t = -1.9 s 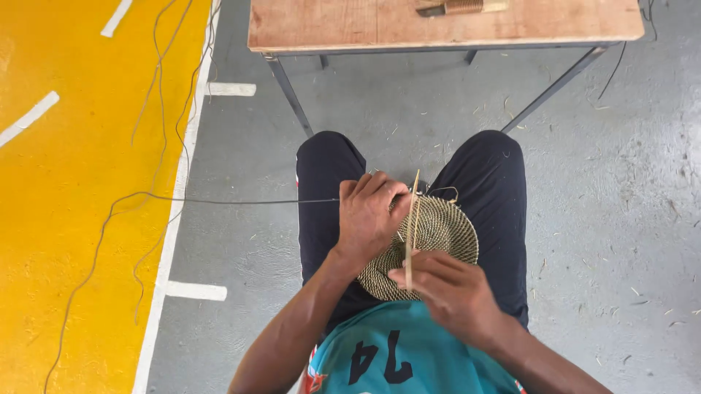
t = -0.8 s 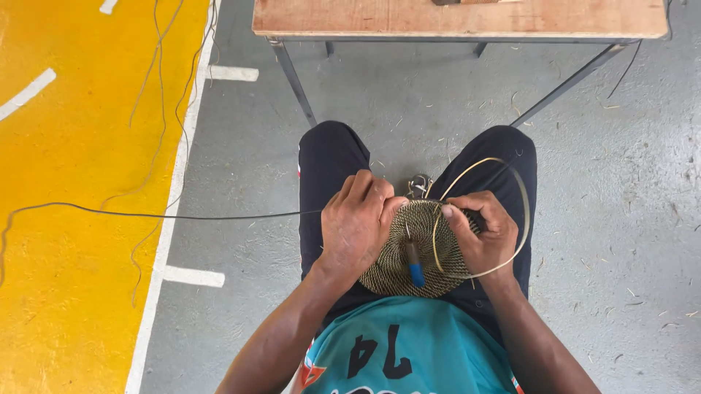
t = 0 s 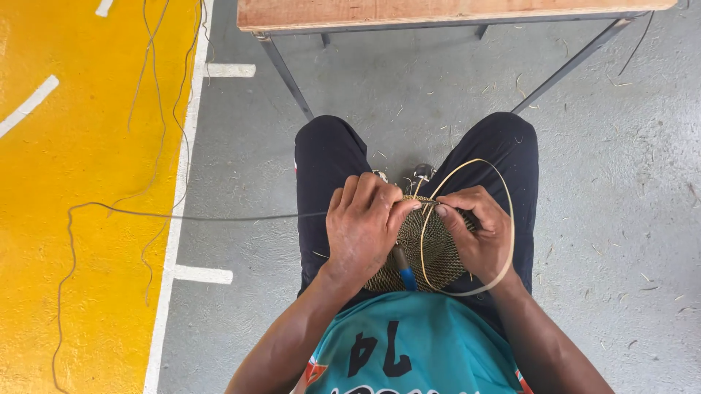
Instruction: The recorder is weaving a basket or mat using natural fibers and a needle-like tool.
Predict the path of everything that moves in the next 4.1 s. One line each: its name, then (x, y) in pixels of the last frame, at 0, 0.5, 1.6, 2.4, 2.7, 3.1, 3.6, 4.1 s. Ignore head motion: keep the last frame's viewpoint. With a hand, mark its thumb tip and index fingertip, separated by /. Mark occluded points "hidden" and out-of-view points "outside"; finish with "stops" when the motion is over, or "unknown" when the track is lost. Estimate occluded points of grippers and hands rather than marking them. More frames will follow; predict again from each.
pale fiber strip: (509, 208) (492, 155) (415, 178) (467, 156) (468, 158) (468, 145) (451, 151) (443, 166)
long dark fiber strand: (170, 217) (171, 190) stops
left hand: (417, 205)/(394, 199) (407, 181)/(401, 180) (414, 189)/(408, 183) (417, 187)/(409, 182) (417, 188)/(410, 180) (418, 188)/(410, 182) (415, 185)/(407, 180) (418, 184)/(404, 182)
right hand: (439, 210)/(443, 202) (434, 217)/(435, 206) (426, 171)/(427, 159) (432, 173)/(428, 173) (432, 174)/(429, 173) (430, 175)/(423, 178) (427, 201)/(431, 190) (411, 236)/(412, 216)

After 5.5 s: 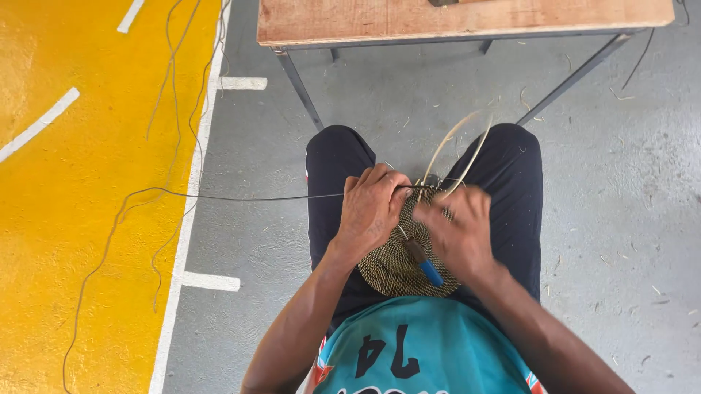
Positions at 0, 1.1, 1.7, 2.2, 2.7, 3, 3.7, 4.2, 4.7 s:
pale fiber strip: (471, 126) (452, 153) (428, 166) (423, 166) (419, 195) (422, 197) (501, 187) (527, 212) (517, 212)
left hand: (408, 190)/(406, 185) (409, 194)/(405, 186) (409, 193)/(408, 184) (412, 190)/(412, 182) (416, 193)/(409, 189) (414, 193)/(404, 191) (422, 205)/(389, 194) stops
right hand: (419, 226)/(414, 221) (423, 175)/(420, 176) (424, 178)/(419, 178) (411, 227)/(408, 221) (409, 246)/(401, 231) (412, 252)/(404, 231) (452, 209)/(459, 202) (448, 212)/(451, 207) (447, 213)/(450, 209)

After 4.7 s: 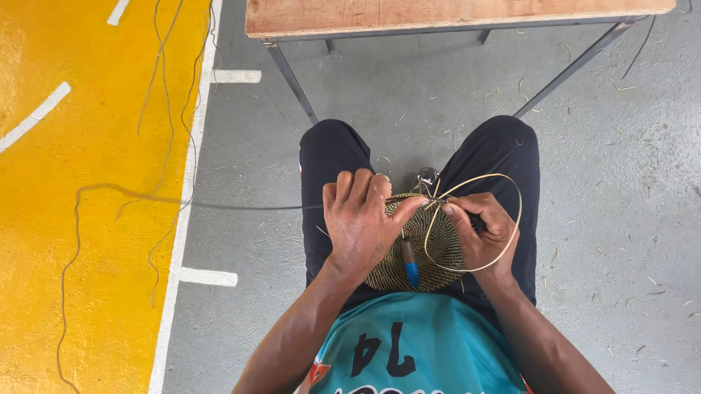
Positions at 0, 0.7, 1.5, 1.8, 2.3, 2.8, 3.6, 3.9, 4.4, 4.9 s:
pale fiber strip: (519, 208) (484, 149) (425, 227) (455, 195) (485, 170) (464, 148) (455, 152) (441, 161) (444, 156) (444, 153)
long dark fiber strand: (170, 200) (175, 181) (173, 184) (177, 181) (175, 185) (176, 185) (176, 186) (180, 182) stops
left hand: (423, 202)/(386, 192) (410, 184)/(411, 173) (415, 188)/(409, 178) (414, 196)/(421, 184) (414, 198)/(423, 188) (414, 197)/(419, 186) (418, 197)/(415, 185) (418, 192)/(416, 182) stops
right hand: (448, 208)/(451, 204) (425, 208)/(425, 200) (420, 203)/(424, 190) (445, 175)/(442, 166) (438, 176)/(435, 176) (436, 180)/(430, 181) (435, 184)/(430, 186) (466, 167)/(454, 163) (442, 199)/(442, 188) (425, 199)/(426, 192)

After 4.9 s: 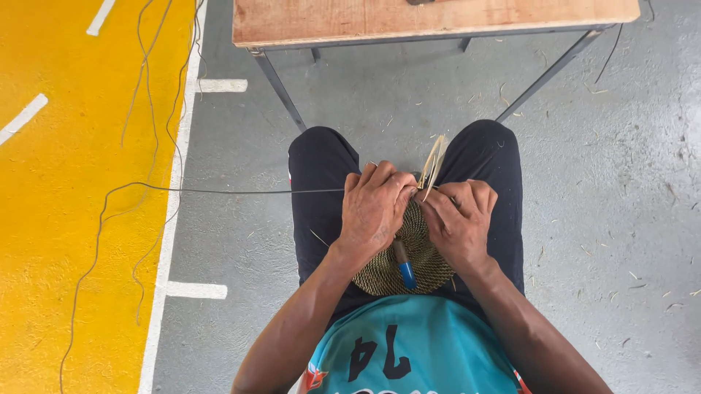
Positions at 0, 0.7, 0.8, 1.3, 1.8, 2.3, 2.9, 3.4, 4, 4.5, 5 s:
pale fiber strip: (437, 156) (398, 222) (415, 210) (432, 114) (403, 228) (431, 170) (446, 159) (449, 152) (456, 153) (450, 161) (427, 160)
left hand: (413, 190)/(412, 182) (412, 189)/(403, 187) (408, 189)/(401, 187) (398, 191)/(406, 184) (403, 192)/(407, 185) (398, 194)/(404, 181) (397, 193)/(403, 180) (400, 193)/(402, 183) (401, 194)/(403, 184) (401, 193)/(401, 183) (405, 186)/(404, 184)
right hand: (420, 202)/(421, 195) (411, 269)/(405, 262) (417, 258)/(414, 243) (413, 204)/(411, 196) (394, 306)/(393, 299) (419, 173)/(414, 170) (418, 178)/(413, 180) (421, 175)/(415, 181) (422, 174)/(418, 177) (421, 180)/(415, 182) (450, 184)/(451, 176)

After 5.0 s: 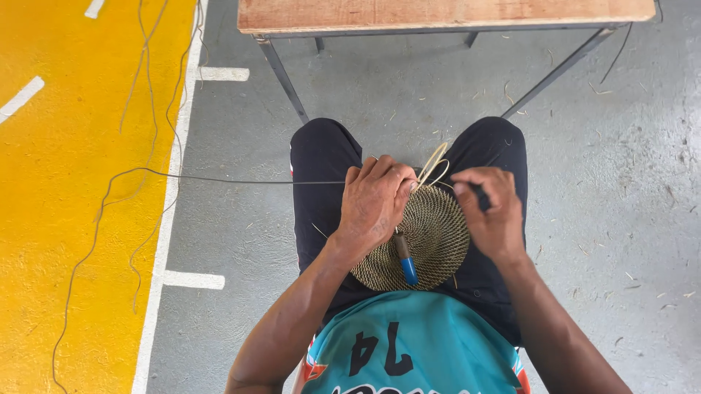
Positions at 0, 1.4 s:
long dark fiber strand: (175, 176) (170, 199)
right hand: (459, 184)/(460, 175) (434, 199)/(439, 192)

